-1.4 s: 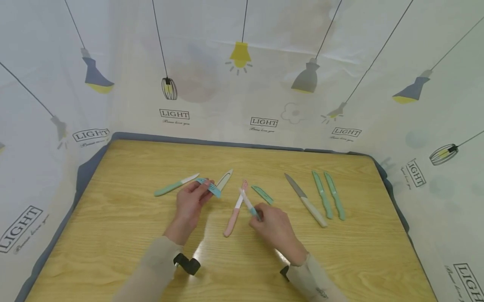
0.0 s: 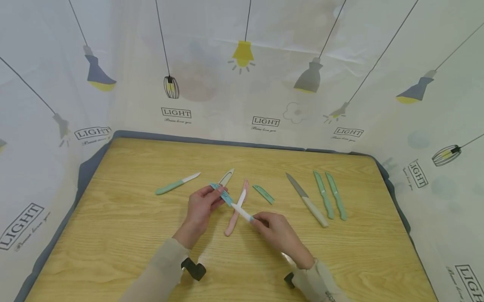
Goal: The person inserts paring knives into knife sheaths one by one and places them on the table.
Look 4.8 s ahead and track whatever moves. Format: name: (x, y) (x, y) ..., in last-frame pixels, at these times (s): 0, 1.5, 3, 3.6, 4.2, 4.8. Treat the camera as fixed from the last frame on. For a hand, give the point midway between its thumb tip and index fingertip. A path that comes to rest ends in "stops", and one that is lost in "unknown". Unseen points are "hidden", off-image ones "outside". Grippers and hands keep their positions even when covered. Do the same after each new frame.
blue paring knife: (251, 220) (247, 217) (254, 212) (322, 196) (342, 193) (345, 197)
blue knife sheath: (222, 194) (228, 199) (244, 198) (316, 181) (338, 180) (339, 183)
left hand: (224, 186) (230, 190) (233, 191) (216, 188) (203, 189) (189, 185)
right hand: (251, 217) (245, 214) (255, 210) (315, 195) (339, 192) (340, 195)

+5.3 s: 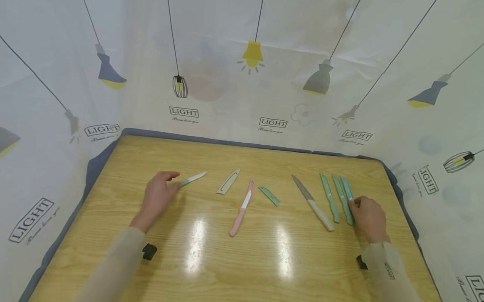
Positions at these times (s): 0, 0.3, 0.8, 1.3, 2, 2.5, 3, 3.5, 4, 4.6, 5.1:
green knife sheath: (269, 195) (269, 195) (269, 195) (269, 195) (269, 195) (269, 195) (272, 192) (275, 189) (278, 185) (233, 171) (207, 176)
left hand: (184, 177) (185, 179) (186, 182) (219, 180) (266, 195) (276, 192) (278, 189) (277, 187) (274, 190) (239, 174) (212, 175)
right hand: (348, 201) (352, 199) (352, 200) (341, 201) (332, 203) (330, 203) (330, 204) (328, 203) (323, 202) (300, 197) (269, 195)

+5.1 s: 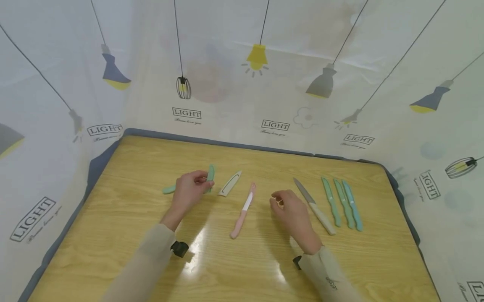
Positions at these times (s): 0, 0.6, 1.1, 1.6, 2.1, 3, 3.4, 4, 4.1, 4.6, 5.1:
green paring knife: (173, 189) (173, 189) (173, 189) (189, 183) (193, 186) (210, 192) (226, 198) (244, 211) (247, 216) (253, 227) (258, 230)
green knife sheath: (211, 177) (167, 176) (157, 179) (154, 179) (153, 179) (166, 180) (182, 180) (212, 186) (216, 186) (231, 189) (237, 191)
left hand: (214, 177) (174, 175) (164, 176) (161, 177) (161, 178) (173, 178) (187, 178) (214, 184) (218, 183) (230, 185) (236, 187)
right hand: (271, 197) (226, 193) (196, 187) (182, 181) (186, 189) (206, 193) (218, 198) (234, 208) (236, 210) (243, 221) (246, 224)

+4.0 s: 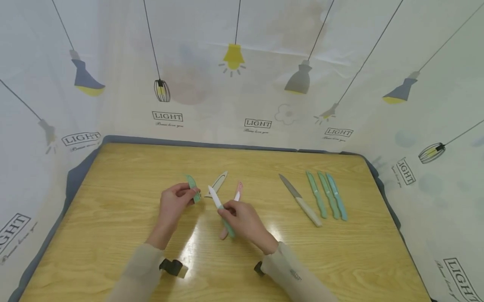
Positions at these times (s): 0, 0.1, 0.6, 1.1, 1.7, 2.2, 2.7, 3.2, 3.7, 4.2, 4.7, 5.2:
green paring knife: (222, 211) (225, 215) (232, 226) (236, 228) (239, 229) (238, 229) (237, 229) (238, 226) (239, 225) (240, 221) (242, 218) (251, 217)
green knife sheath: (194, 188) (198, 188) (212, 190) (218, 192) (221, 192) (221, 193) (222, 194) (226, 196) (230, 195) (230, 193) (235, 197) (243, 198)
left hand: (199, 186) (203, 185) (216, 186) (222, 188) (225, 189) (224, 190) (225, 191) (230, 193) (232, 192) (234, 192) (238, 195) (245, 195)
right hand: (221, 208) (223, 211) (230, 221) (233, 223) (236, 224) (236, 224) (234, 224) (235, 221) (237, 219) (239, 222) (240, 218) (253, 214)

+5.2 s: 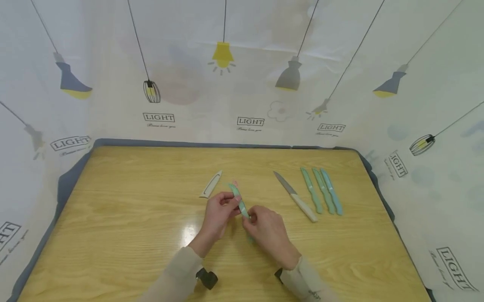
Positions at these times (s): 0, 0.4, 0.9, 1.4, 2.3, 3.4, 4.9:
green paring knife: (246, 216) (295, 186) (303, 187) (299, 191) stops
green knife sheath: (237, 197) (289, 172) (297, 173) (294, 179) stops
cream-handled steel knife: (294, 195) (294, 195) (294, 195) (294, 195) (294, 195) (294, 195) (285, 201)
left hand: (239, 194) (222, 191) (201, 189) (196, 189) (216, 178) (213, 186) (212, 181)
right hand: (248, 213) (292, 187) (301, 188) (298, 195) (303, 192) (298, 196) (288, 203)

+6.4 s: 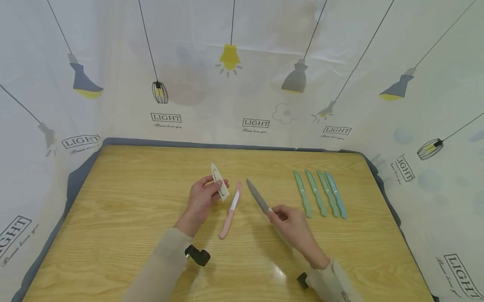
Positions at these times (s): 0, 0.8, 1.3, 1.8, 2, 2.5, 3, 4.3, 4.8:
cream-handled steel knife: (270, 213) (262, 223) (260, 225) (260, 225) (256, 226) (253, 228) (251, 227) (248, 220) (247, 218)
cream knife sheath: (220, 182) (220, 182) (220, 182) (221, 182) (224, 182) (227, 184) (229, 183) (232, 185) (232, 186)
left hand: (222, 177) (223, 177) (223, 177) (224, 178) (225, 178) (229, 178) (231, 179) (234, 181) (234, 182)
right hand: (267, 211) (259, 219) (257, 221) (256, 221) (254, 222) (250, 224) (249, 221) (247, 213) (245, 212)

